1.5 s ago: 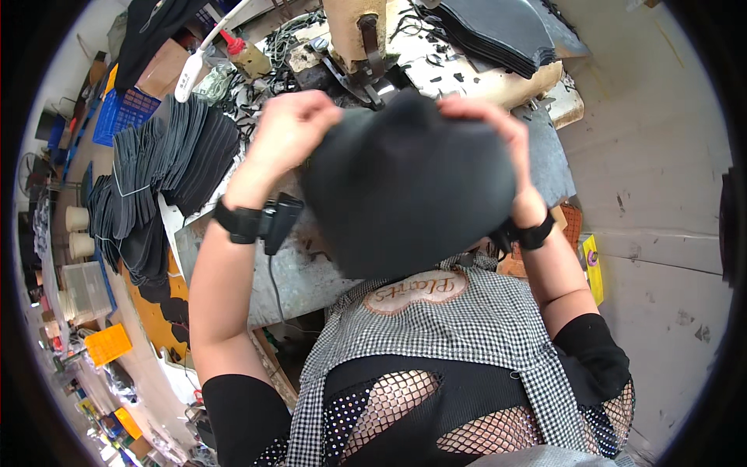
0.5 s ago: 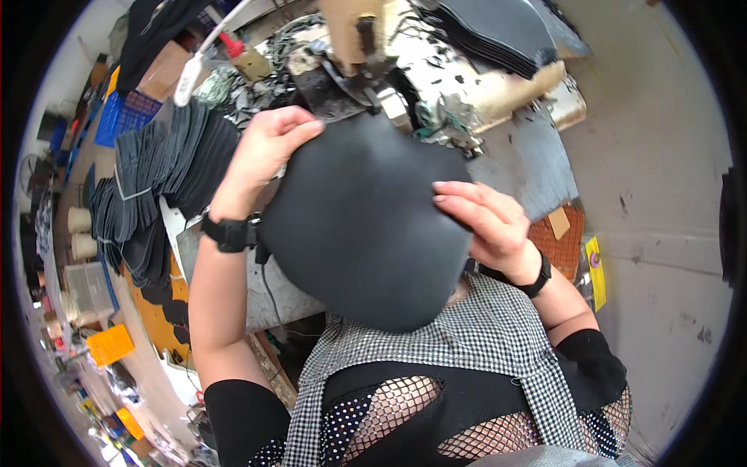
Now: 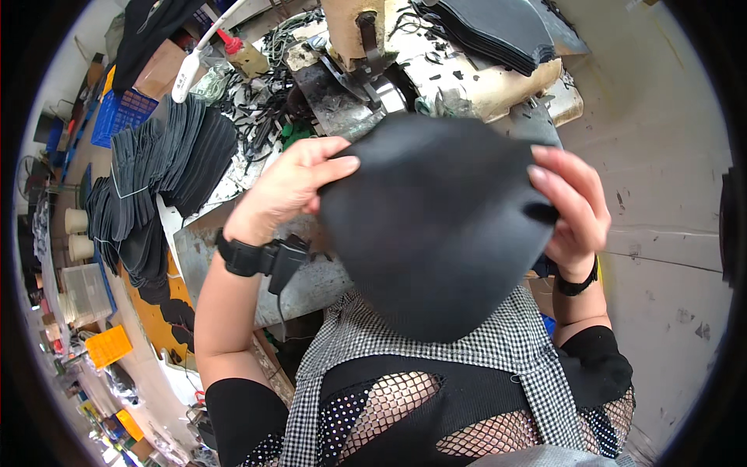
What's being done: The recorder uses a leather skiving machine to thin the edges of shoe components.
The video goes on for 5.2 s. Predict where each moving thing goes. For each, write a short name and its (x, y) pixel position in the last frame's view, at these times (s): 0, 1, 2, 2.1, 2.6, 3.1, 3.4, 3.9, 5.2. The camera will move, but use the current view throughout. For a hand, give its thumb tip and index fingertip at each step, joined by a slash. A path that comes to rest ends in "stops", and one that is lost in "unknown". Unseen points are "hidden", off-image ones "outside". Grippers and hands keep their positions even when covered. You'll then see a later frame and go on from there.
black leather shoe piece: (434, 222) (542, 14) (504, 27) stops
left hand: (357, 158)/(363, 172) (351, 176)/(351, 185) (364, 230)/(366, 229) (365, 236)/(368, 235) (318, 259)/(320, 259) (305, 260)/(303, 257) (303, 263)/(301, 261) (299, 264)/(298, 262) (330, 142)/(337, 130)
right hand: (522, 192)/(530, 172) (617, 40)/(615, 43) (449, 69)/(446, 43) (410, 86)/(406, 55) outside unknown

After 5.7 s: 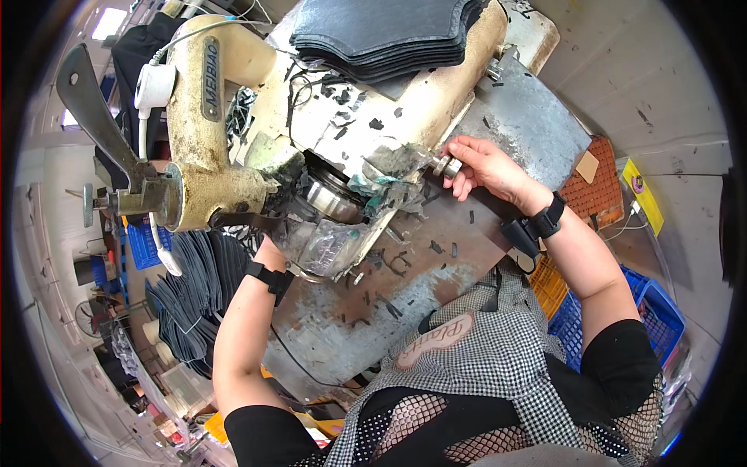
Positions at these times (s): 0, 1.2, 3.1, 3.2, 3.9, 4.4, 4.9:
silver adjustment knob: (449, 167) (450, 165) (442, 159) (441, 160) (444, 151) stops
left hand: (322, 215)/(322, 200) (317, 219)/(317, 205) (274, 249)/(278, 248) (273, 254)/(277, 253) (300, 317)/(290, 311) (316, 336)/(295, 334) (319, 341)/(299, 337)
right hand: (452, 144)/(441, 157) (453, 143)/(443, 156) (444, 171)/(458, 160) (444, 171)/(459, 160) (444, 160)/(459, 146) (443, 138)/(448, 161) (443, 147)/(441, 147)

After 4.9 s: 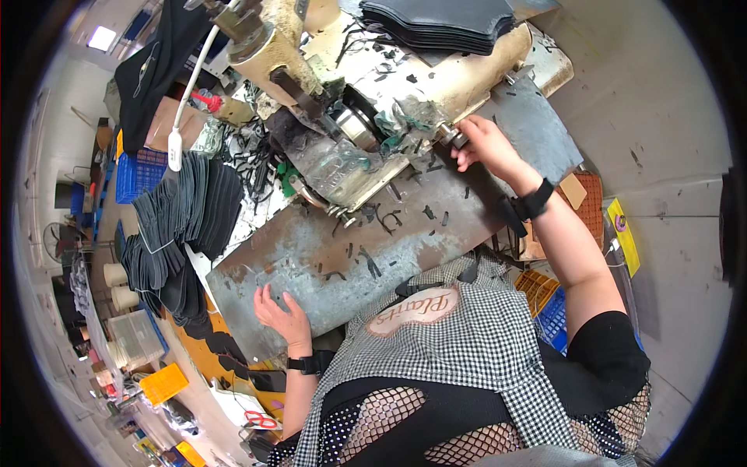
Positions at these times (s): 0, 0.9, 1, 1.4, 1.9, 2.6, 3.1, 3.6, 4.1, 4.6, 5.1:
right hand: (455, 129)/(452, 131) (344, 139)/(341, 133) (344, 137)/(343, 134) (339, 132)/(346, 123) (409, 167)/(420, 168) (353, 160)/(344, 142) (356, 172)/(354, 156) (460, 151)/(477, 129) (444, 145)/(459, 124) (455, 129)/(463, 126) (454, 130)/(458, 155)

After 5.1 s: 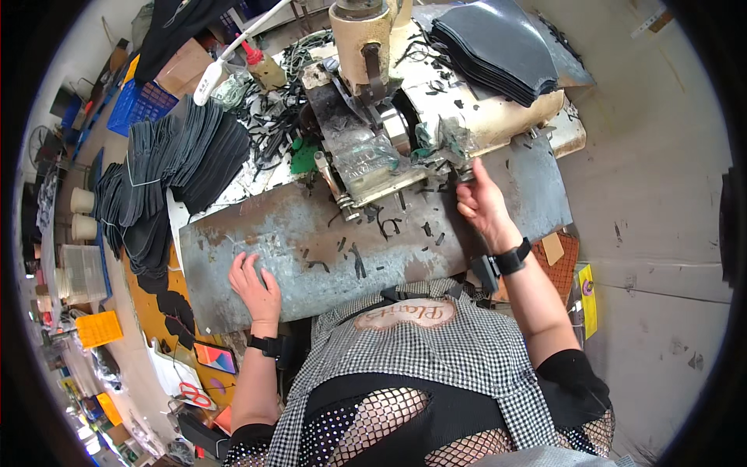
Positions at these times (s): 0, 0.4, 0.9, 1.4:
right hand: (469, 160)/(465, 184) (480, 157)/(481, 158) (562, 115)/(559, 126) (570, 147)/(574, 150)

